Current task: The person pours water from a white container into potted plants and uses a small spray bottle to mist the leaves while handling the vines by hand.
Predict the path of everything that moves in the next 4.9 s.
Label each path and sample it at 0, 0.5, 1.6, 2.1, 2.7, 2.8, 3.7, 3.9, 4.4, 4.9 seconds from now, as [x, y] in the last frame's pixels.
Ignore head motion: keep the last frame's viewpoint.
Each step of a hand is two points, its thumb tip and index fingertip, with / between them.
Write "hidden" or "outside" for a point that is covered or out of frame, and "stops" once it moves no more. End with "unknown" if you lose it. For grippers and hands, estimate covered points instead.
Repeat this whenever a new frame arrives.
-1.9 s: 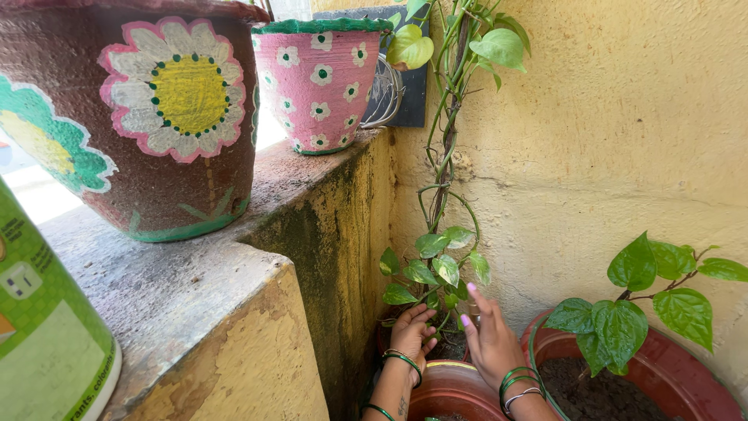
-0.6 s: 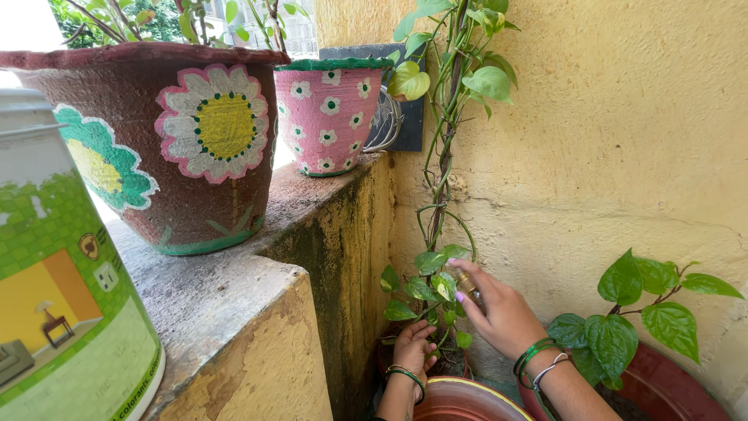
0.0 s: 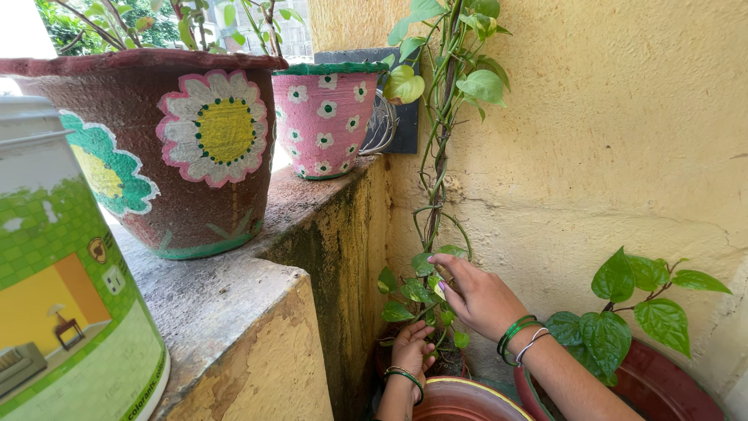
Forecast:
small gold spray bottle: [450, 280] [454, 267] [496, 246] [512, 251] [528, 291] [522, 290] [495, 287] [493, 286] [494, 278] [494, 278]
left hand: [425, 347]/[424, 324] [424, 346]/[424, 322] [427, 346]/[425, 322] [473, 334]/[461, 324] [482, 293]/[483, 287] [479, 289]/[483, 287] [460, 284]/[472, 286] [453, 279]/[471, 284] [481, 287]/[471, 284] [466, 265]/[466, 275]
right hand: [440, 286]/[431, 257] [444, 270]/[438, 238] [486, 249]/[485, 221] [500, 261]/[496, 223] [519, 304]/[503, 264] [515, 300]/[499, 266] [492, 295]/[474, 263] [491, 297]/[471, 263] [497, 288]/[477, 258] [497, 287]/[478, 260]

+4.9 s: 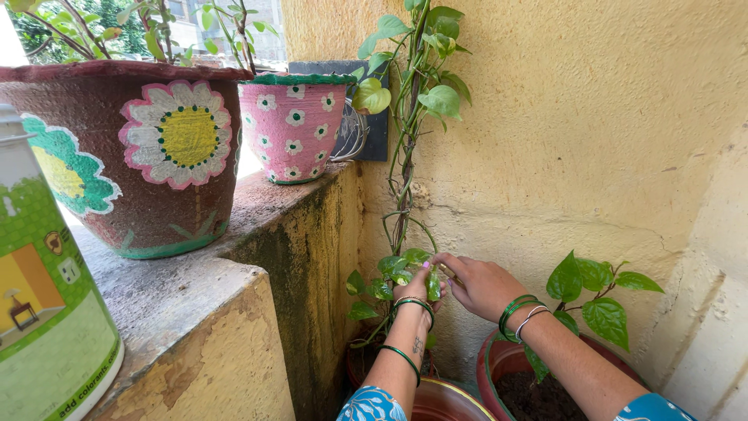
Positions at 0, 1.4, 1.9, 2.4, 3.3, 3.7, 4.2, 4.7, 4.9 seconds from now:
small gold spray bottle: [449, 275] [448, 284] [442, 277] [416, 275] [419, 284] [416, 281] [419, 282] [411, 278] [411, 278]
left hand: [428, 264]/[428, 274] [439, 291]/[435, 287] [395, 264]/[412, 277] [404, 273]/[407, 277] [398, 275]/[410, 278] [416, 291]/[416, 279] [399, 264]/[415, 280] [415, 282]/[415, 282] [415, 294]/[410, 280]
right hand: [451, 284]/[435, 258] [449, 294]/[437, 270] [449, 286]/[428, 260] [417, 285]/[406, 259] [420, 294]/[408, 271] [418, 293]/[404, 269] [420, 293]/[406, 269] [412, 286]/[405, 266] [412, 287]/[405, 267]

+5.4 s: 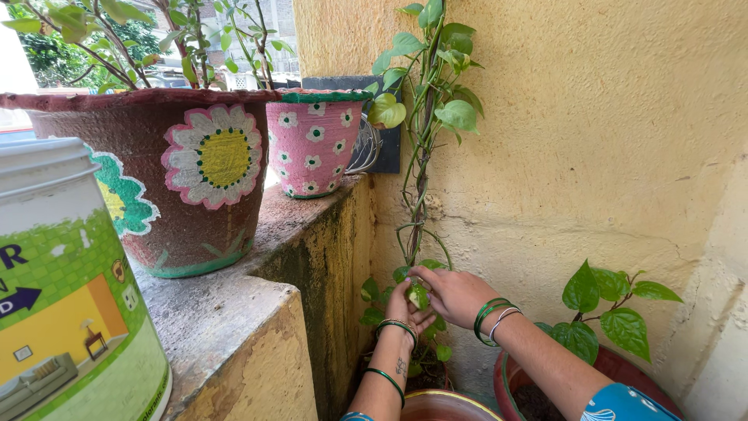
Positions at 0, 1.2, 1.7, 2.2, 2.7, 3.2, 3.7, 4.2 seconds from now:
small gold spray bottle: [424, 287] [428, 293] [417, 296] [408, 292] hidden hidden hidden hidden
left hand: [408, 283]/[422, 288] [406, 328]/[415, 327] [372, 296]/[387, 296] [376, 299]/[393, 294] [380, 301]/[394, 295] [408, 303]/[400, 294] [396, 298]/[401, 296] [413, 311]/[403, 290]
right hand: [434, 296]/[414, 271] [429, 304]/[407, 274] [408, 300]/[397, 281] [404, 295]/[395, 279] [417, 304]/[404, 285] [421, 302]/[404, 282] [414, 307]/[405, 289] [424, 306]/[409, 289]

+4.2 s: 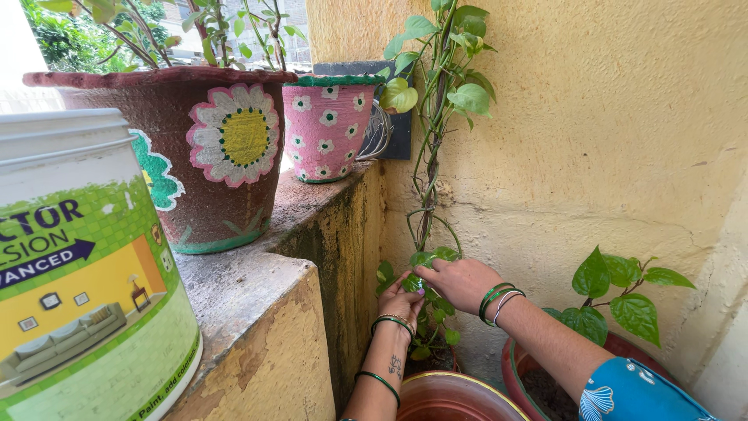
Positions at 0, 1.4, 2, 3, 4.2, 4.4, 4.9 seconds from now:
small gold spray bottle: hidden [436, 271] [415, 308] [415, 312] [422, 322] [420, 318] [422, 301]
left hand: [420, 292]/[411, 272] [369, 310]/[382, 312] [402, 317]/[391, 297] [409, 325]/[399, 300] [411, 324]/[402, 304] [400, 313]/[407, 308] [394, 308]/[401, 314]
right hand: [432, 285]/[417, 269] [429, 291]/[414, 243] [408, 317]/[394, 292] [412, 320]/[405, 298] [424, 333]/[413, 310] [420, 328]/[407, 302] [419, 310]/[407, 280]

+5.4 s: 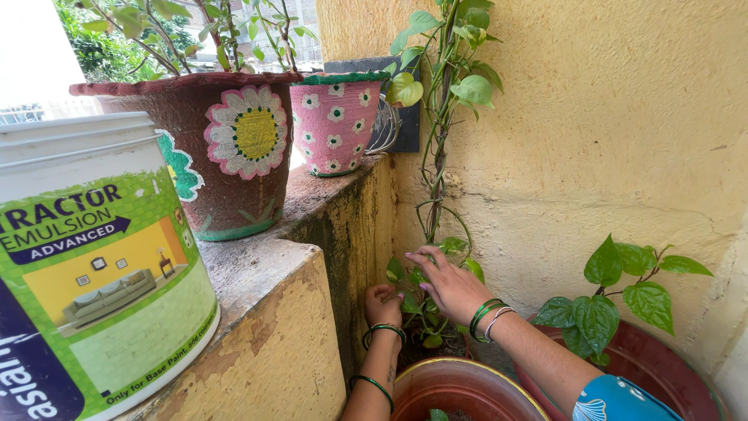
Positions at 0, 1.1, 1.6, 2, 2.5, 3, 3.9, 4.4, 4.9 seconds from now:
small gold spray bottle: [422, 274] [421, 274] [421, 264] [422, 273] [424, 275] [429, 268] [476, 265] [508, 254] [524, 248]
left hand: [400, 295]/[389, 286] [397, 277]/[404, 274] [404, 278]/[406, 276] [412, 275]/[410, 277] [398, 272]/[410, 278] [409, 289]/[409, 277] [410, 315]/[406, 305] [465, 285]/[461, 283] [495, 281]/[462, 269]
right hand: [423, 287]/[412, 255] [418, 284]/[411, 263] [415, 270]/[407, 246] [414, 280]/[405, 258] [420, 282]/[410, 262] [422, 275]/[413, 246] [470, 273]/[461, 240] [500, 262]/[495, 230] [519, 258]/[512, 224]

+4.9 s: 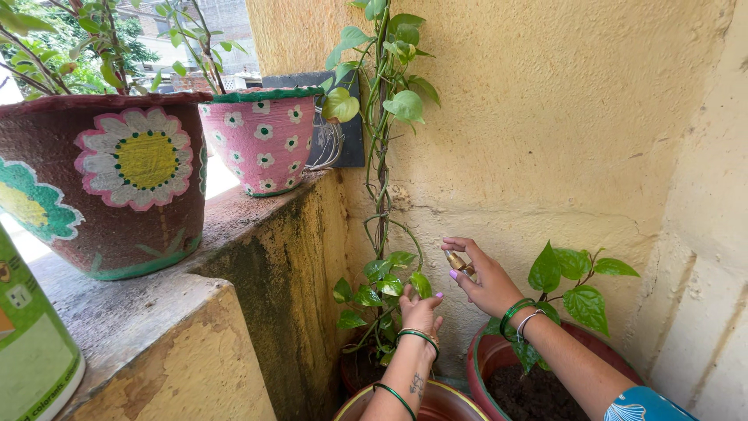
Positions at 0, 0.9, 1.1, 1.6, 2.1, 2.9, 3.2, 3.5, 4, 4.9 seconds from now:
small gold spray bottle: [459, 264] [453, 264] [452, 263] [443, 265] [433, 277] [434, 276] [436, 273] [436, 276] [444, 284] [446, 285]
left hand: [439, 297]/[409, 286] [418, 287]/[396, 267] [412, 281]/[395, 265] [415, 270]/[406, 260] [423, 283]/[404, 267] [419, 289]/[405, 276] [422, 288]/[408, 278] [421, 287]/[409, 277] [430, 298]/[410, 275] [430, 298]/[408, 278]
right hand: [455, 275]/[447, 240] [448, 273]/[439, 242] [446, 272]/[438, 242] [438, 274]/[428, 242] [430, 288]/[421, 267] [431, 283]/[429, 258] [432, 279]/[431, 255] [433, 283]/[429, 258] [437, 293]/[429, 267] [443, 296]/[434, 271]

